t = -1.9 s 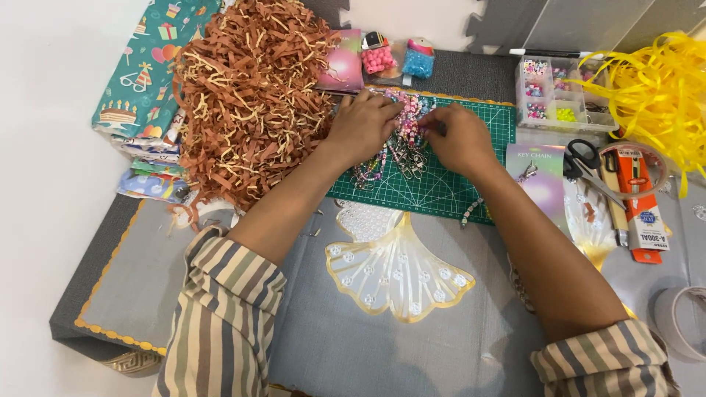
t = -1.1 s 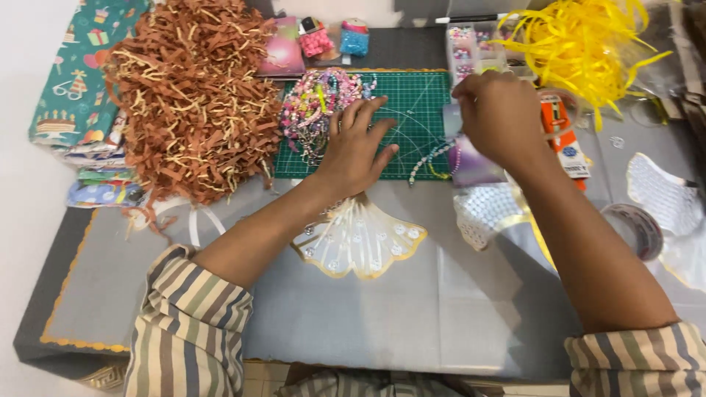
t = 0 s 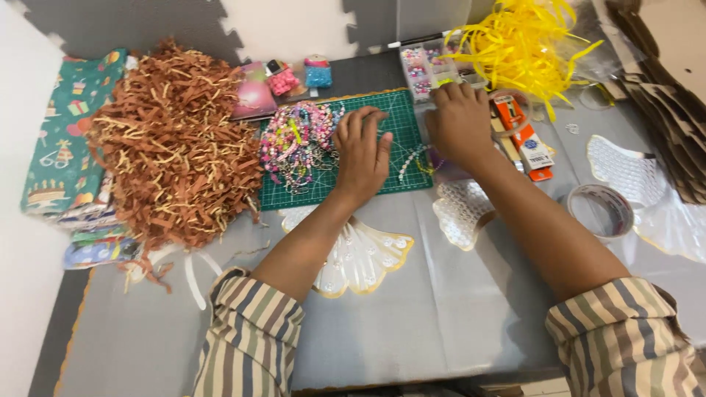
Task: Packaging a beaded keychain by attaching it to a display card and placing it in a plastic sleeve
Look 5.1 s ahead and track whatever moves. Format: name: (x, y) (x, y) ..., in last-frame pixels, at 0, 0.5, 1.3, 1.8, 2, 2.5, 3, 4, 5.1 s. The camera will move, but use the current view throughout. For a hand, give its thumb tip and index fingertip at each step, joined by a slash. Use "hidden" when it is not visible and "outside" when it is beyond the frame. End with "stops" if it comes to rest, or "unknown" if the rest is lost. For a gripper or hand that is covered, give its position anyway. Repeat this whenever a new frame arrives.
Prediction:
flat cardboard box blank: (678, 50) (678, 50) (678, 50) (678, 50) (678, 50) (678, 50) (678, 50) hidden outside
clear bead organizer box with lid: (439, 68) (439, 68) (439, 68) (438, 62) (446, 60) (451, 58) (447, 62) (439, 61) (451, 68)
black pen with white cap: (419, 40) (419, 40) (419, 40) (419, 40) (419, 40) (419, 40) (419, 40) (433, 31) (446, 34)
left hand: (388, 134)/(387, 117) (385, 127)/(384, 112) (378, 127)/(378, 115) (378, 127)/(378, 117) (380, 129)/(376, 109) (433, 92)/(442, 79) (430, 93)/(438, 79) (431, 93)/(433, 86) (435, 94)/(427, 70)
right hand: (429, 115)/(434, 97) (413, 99)/(414, 88) (418, 86)/(420, 82) (449, 47)/(442, 25) (462, 29)/(449, 5) (472, 7)/outside (474, 0)/outside (462, 38)/(461, 28) (690, 118)/outside

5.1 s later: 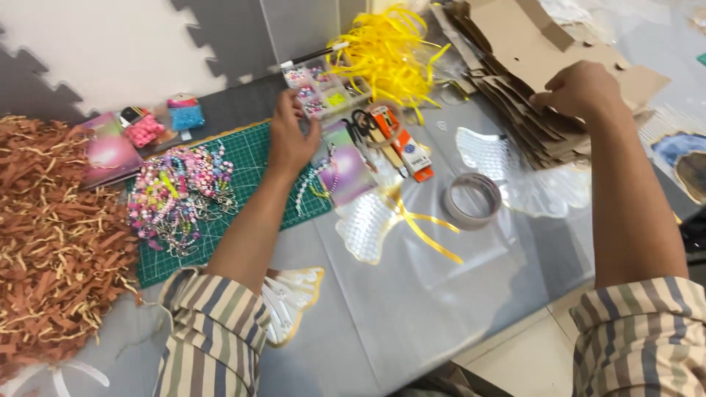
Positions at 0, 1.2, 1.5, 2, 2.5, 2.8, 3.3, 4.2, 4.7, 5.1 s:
purple display card with beaded keychain: (343, 163) (343, 163) (343, 163) (343, 163) (326, 137) (339, 145) (341, 157) stops
flat cardboard box blank: (557, 50) (408, 160) (305, 236) (299, 299) (297, 284) (294, 281) (287, 249) (308, 325) (276, 296) (208, 339)
left hand: (316, 115)/(301, 93) (251, 254)/(256, 245) (184, 220)/(217, 186) (194, 264)/(148, 246) (204, 251)/(158, 230) (201, 243)/(133, 218) (215, 195)/(155, 159) (209, 291)/(177, 238) (161, 237)/(175, 217) (75, 368)/(41, 331)

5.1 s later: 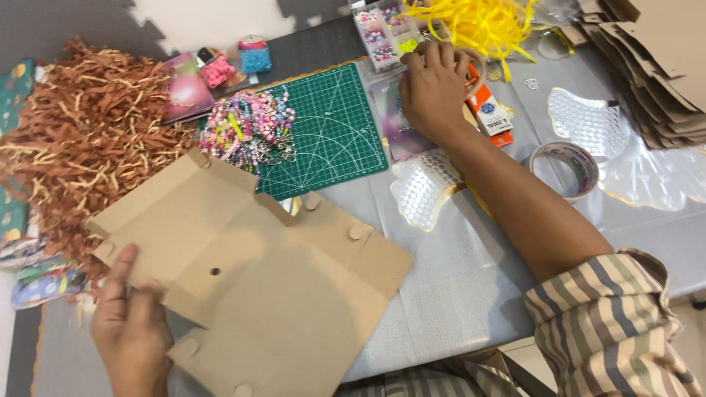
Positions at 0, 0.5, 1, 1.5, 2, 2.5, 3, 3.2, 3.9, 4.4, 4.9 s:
flat cardboard box blank: (259, 281) (253, 289) (269, 292) (286, 294) (287, 276) (298, 258) (313, 251) stops
clear plastic sleeve: hidden hidden (590, 22) outside outside outside (447, 74) (366, 170) (363, 191) (365, 198) (349, 181)
left hand: (152, 285)/(128, 249) (166, 328)/(137, 307) unknown
right hand: (401, 74)/(405, 63) (438, 56)/(436, 49) outside (592, 10)/(587, 5) outside outside (452, 78)/(462, 38) (389, 170)/(388, 131) (382, 191)/(378, 185) (392, 176)/(385, 168) (411, 106)/(418, 111)

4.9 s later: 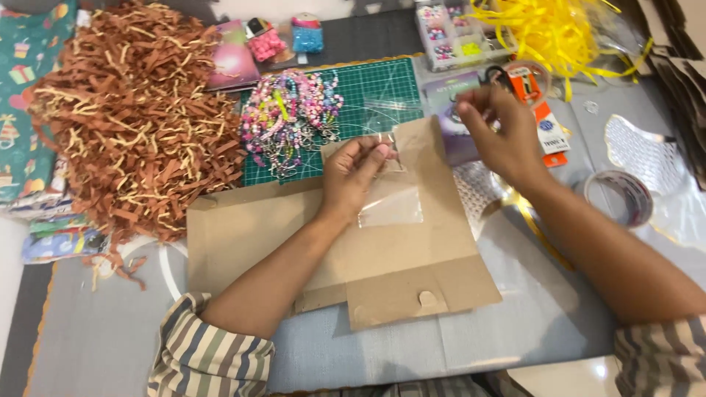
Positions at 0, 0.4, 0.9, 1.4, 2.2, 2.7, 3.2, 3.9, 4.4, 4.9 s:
purple display card with beaded keychain: (455, 116) (458, 117) (457, 122) (495, 44) (544, 77) (500, 151) (486, 125) (564, 133) (549, 141) (555, 137)
clear plastic sleeve: (390, 171) (390, 169) (396, 174) (398, 174) (432, 231) (429, 227) (424, 243) (419, 235) stops
left hand: (385, 147)/(387, 139) (385, 148)/(390, 141) (392, 153)/(398, 147) (398, 156)/(400, 138) (433, 199)/(444, 186) (432, 200)/(445, 189) (432, 205)/(443, 204) (428, 197)/(437, 186) (432, 206)/(443, 192) (433, 204)/(447, 199)
right hand: (464, 105)/(470, 111) (457, 95)/(474, 72) (454, 103)/(472, 81) (534, 25)/outside (588, 47)/(640, 9) (510, 106)/(550, 93) (552, 90)/(577, 87) (648, 95)/(656, 86) (618, 96)/(630, 94) (624, 95)/(624, 89)

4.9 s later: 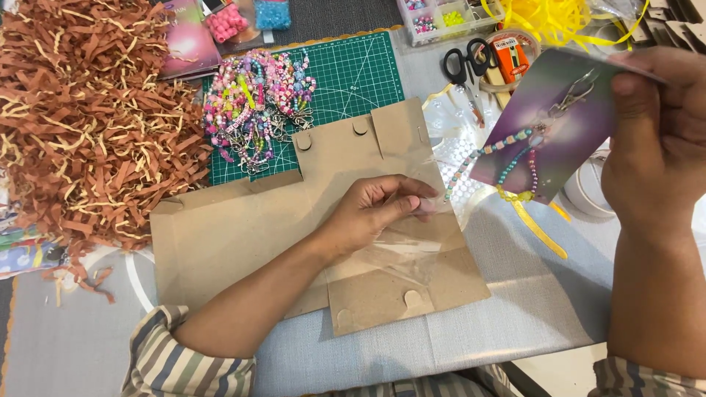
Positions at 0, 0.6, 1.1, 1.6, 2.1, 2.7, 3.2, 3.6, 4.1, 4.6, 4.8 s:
purple display card with beaded keychain: (548, 125) (533, 134) (543, 121) (499, 111) (483, 99) (462, 106) (471, 105) (447, 124) (486, 114) (490, 122) (474, 131)
clear plastic sleeve: (408, 237) (408, 239) (412, 238) (412, 235) (402, 235) (395, 236) (399, 232) (396, 250) (396, 236) stops
left hand: (418, 201)/(433, 194) (421, 202)/(434, 194) (421, 208)/(437, 194) (410, 206)/(430, 190) (412, 211)/(427, 172) (416, 213)/(433, 180) (408, 206)/(426, 175) (416, 214)/(432, 187) (412, 214)/(425, 181) (414, 206)/(426, 172) (417, 210)/(429, 181)
right hand: (625, 75)/(625, 67) (618, 90)/(610, 92) (649, 83)/(651, 79) (568, 94)/(589, 88) (530, 107)/(568, 88) (504, 125)/(552, 97) (513, 120)/(559, 97) (485, 146)/(527, 116) (528, 118)/(572, 113) (530, 124)/(556, 97) (524, 120)/(534, 100)

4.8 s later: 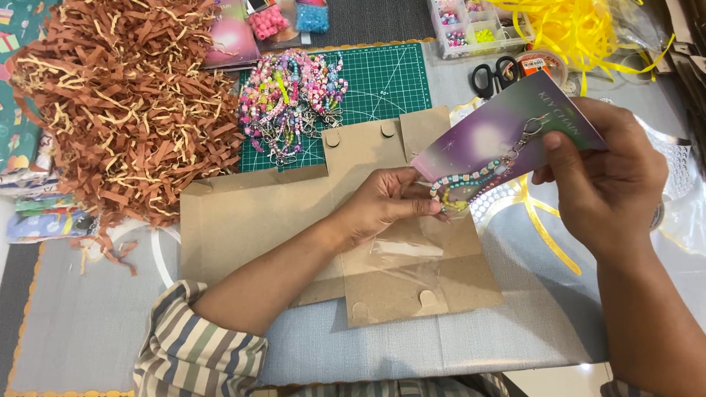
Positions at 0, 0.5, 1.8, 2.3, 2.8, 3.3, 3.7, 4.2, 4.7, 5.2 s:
purple display card with beaded keychain: (502, 140) (494, 151) (458, 145) (439, 172) (433, 181) (435, 178) (433, 189) (422, 205) (420, 189) (425, 198)
clear plastic sleeve: (411, 234) (414, 236) (409, 230) (411, 230) (407, 231) (406, 228) (415, 230) (419, 216) (420, 189) (423, 194)
left hand: (439, 212)/(452, 185) (441, 220)/(452, 200) (437, 203)/(440, 182) (439, 203)/(438, 180) (442, 209)/(440, 186) (439, 195)/(437, 182) (438, 217)/(440, 192) (430, 193)/(430, 178) (423, 164)/(429, 144) (433, 169)/(447, 151)
right hand: (552, 133)/(563, 115) (548, 132)/(550, 115) (494, 147)/(534, 97) (471, 166)/(485, 127) (475, 163)/(485, 137) (483, 157)/(491, 138) (482, 154)/(487, 134) (463, 163)/(457, 149) (463, 178)/(469, 132) (464, 180)/(473, 151)

